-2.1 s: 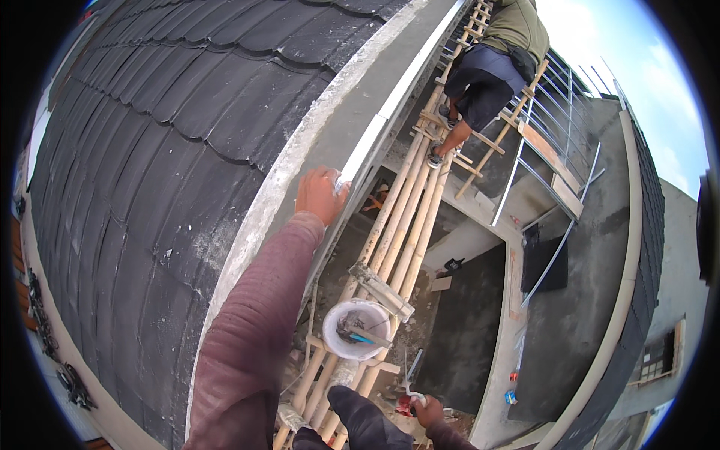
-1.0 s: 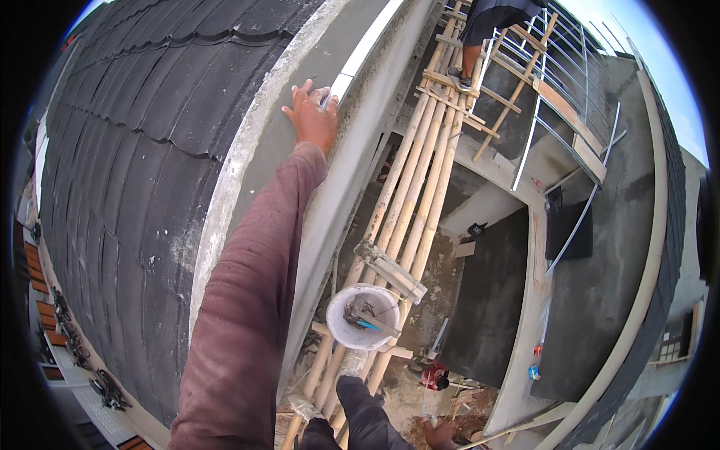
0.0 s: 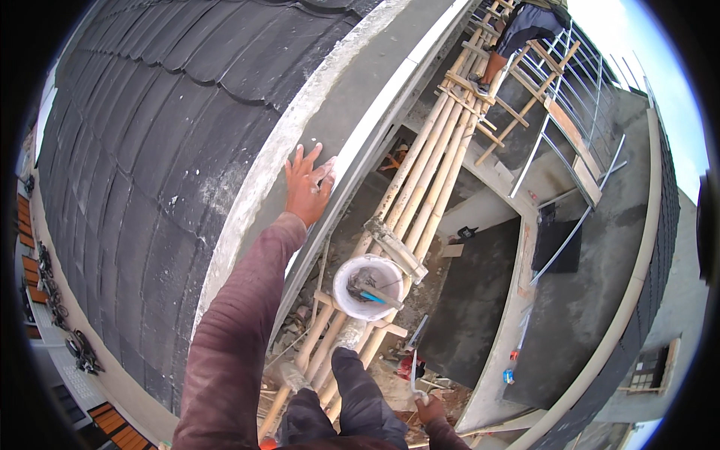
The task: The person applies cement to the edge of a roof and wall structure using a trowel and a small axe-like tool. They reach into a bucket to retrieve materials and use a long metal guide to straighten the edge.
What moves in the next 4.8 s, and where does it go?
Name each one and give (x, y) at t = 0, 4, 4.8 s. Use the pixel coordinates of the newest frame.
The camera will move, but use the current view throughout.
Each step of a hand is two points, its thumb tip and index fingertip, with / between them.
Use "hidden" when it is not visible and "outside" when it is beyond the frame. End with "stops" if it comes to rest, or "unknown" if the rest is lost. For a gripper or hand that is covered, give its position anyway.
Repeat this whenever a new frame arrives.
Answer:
left hand: (332, 175)/(335, 162) (316, 173)/(323, 148) (384, 112)/(378, 94)
right hand: (415, 399)/(423, 400) (362, 274)/(364, 276) (437, 272)/(439, 273)

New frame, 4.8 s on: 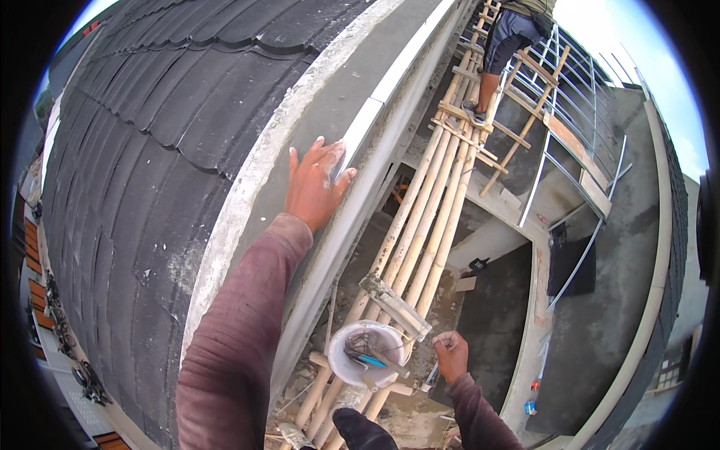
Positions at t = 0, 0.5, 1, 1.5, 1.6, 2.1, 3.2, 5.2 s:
small wooden-handled hatchet: (382, 359) (382, 359) (382, 359) (382, 359) (382, 359) (382, 359) (376, 353) (423, 219)
thin bent metal pin: (439, 342) (443, 318) (359, 115) (359, 126) (356, 128) (337, 127) hidden (353, 130)
left hand: (350, 174)/(342, 150) (345, 167)/(346, 152) (346, 165)/(348, 150) (348, 155)/(349, 147) (350, 139)/(350, 134) (346, 128)/(340, 127) (328, 126)/(329, 105) (357, 131)/(354, 128)
right hand: (434, 342)/(436, 343) (436, 314)/(439, 315) (357, 113)/(362, 112) (359, 116)/(364, 113) (359, 117)/(363, 114) (344, 122)/(347, 116) (380, 366)/(382, 362) (429, 280)/(437, 266)

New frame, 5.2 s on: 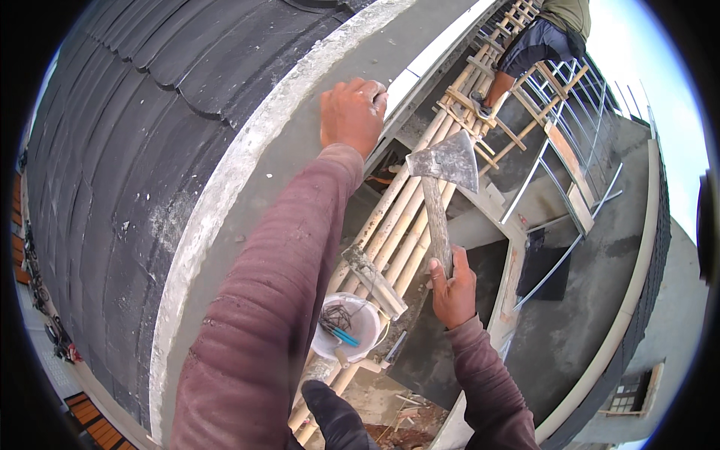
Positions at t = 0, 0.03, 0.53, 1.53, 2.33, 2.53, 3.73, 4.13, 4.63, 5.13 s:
small wooden-handled hatchet: (435, 200) (439, 183) (426, 104) (458, 114) (428, 116) (436, 107) (416, 117) (413, 117) (441, 252) (397, 449)
thin bent metal pin: (379, 96) (377, 94) (379, 94) (409, 69) stops
left hand: (384, 98)/(380, 93) (384, 97)/(381, 93) (383, 98)/(380, 94) (393, 105)/(380, 90) (395, 111)/(377, 96) (395, 111)/(375, 97) (396, 112)/(377, 98) (392, 111)/(373, 97) (380, 110)/(360, 87) (284, 436)/(279, 427)
right hand: (432, 263)/(440, 250) (437, 250)/(447, 233) (452, 167)/(463, 132) (460, 174)/(473, 148) (438, 174)/(452, 143) (446, 170)/(462, 137) (427, 171)/(443, 141) (422, 174)/(435, 144) (439, 306)/(451, 282) outside

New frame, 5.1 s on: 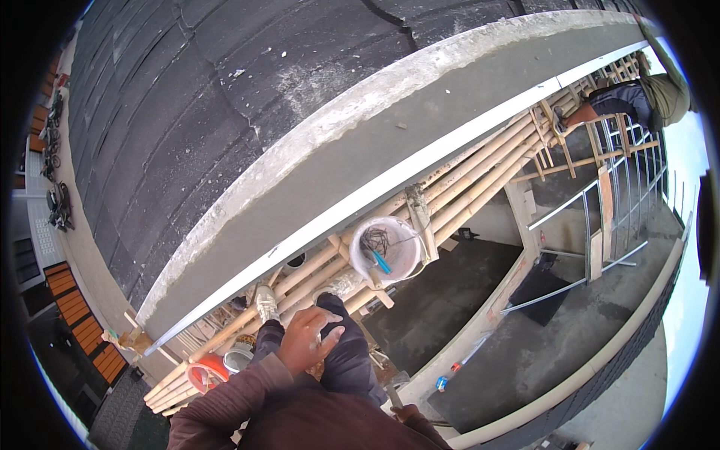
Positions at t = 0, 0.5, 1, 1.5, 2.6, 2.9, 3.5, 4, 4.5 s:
small wooden-handled hatchet: (389, 386) (381, 348) (366, 354) (396, 334) (452, 248) (436, 270) (391, 259) (398, 267) (398, 267)
left hand: (337, 334)/(333, 323) (278, 367)/(270, 357) (262, 362)/(256, 356) (249, 364)/(246, 361) (333, 192)/(321, 155) (321, 191)/(311, 154) (329, 195)/(318, 156) (328, 189)/(320, 155) (333, 188)/(320, 157)
right hand: (388, 408)/(393, 417) (385, 371)/(390, 374) (371, 376)/(379, 379) (389, 355)/(392, 358) (442, 261)/(441, 268) (422, 297)/(427, 296) (390, 274)/(393, 269) (374, 279)/(383, 273) (368, 271)/(368, 272)

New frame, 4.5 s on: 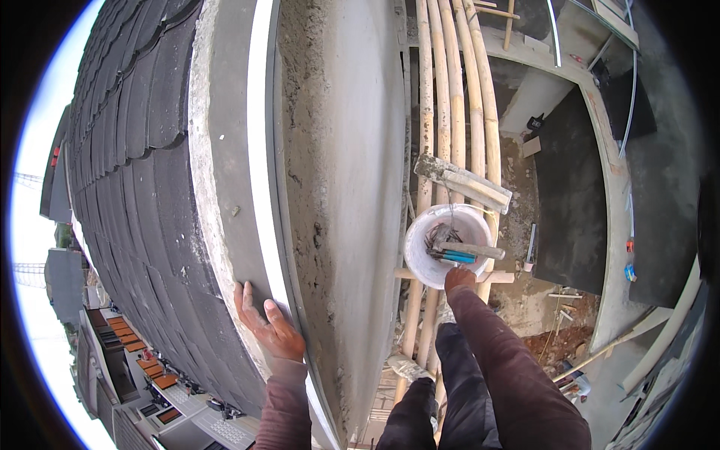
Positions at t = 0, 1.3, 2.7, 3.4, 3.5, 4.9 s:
steel pointed trowel: (454, 265) (282, 265) (290, 253) (284, 248) (281, 244) (265, 241)
left hand: (267, 302)/(247, 285) (268, 278)/(266, 232) (269, 281)/(264, 226) stops
right hand: (453, 276)/(455, 275) (327, 308)/(335, 296) (324, 293)/(336, 293) (324, 292)/(337, 291) (317, 288)/(330, 286) (312, 283)/(324, 281)

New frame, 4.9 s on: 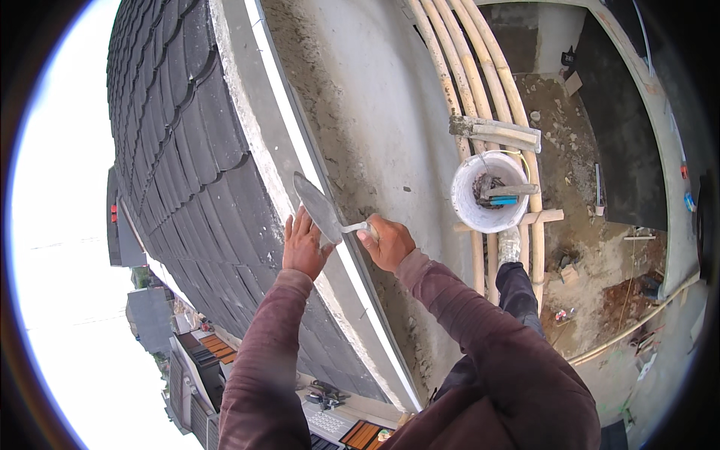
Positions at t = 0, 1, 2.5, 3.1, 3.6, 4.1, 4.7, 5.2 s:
steel pointed trowel: (319, 210) (302, 191) (269, 140) (281, 123) (280, 127) (315, 150) (313, 137) (298, 120)
right hand: (360, 234)/(372, 234) (346, 219)/(362, 219) (325, 163)/(343, 170) (322, 144)/(345, 160) (327, 152)/(348, 161) (353, 171)/(370, 184) (346, 161)/(362, 175) (341, 140)/(357, 155)

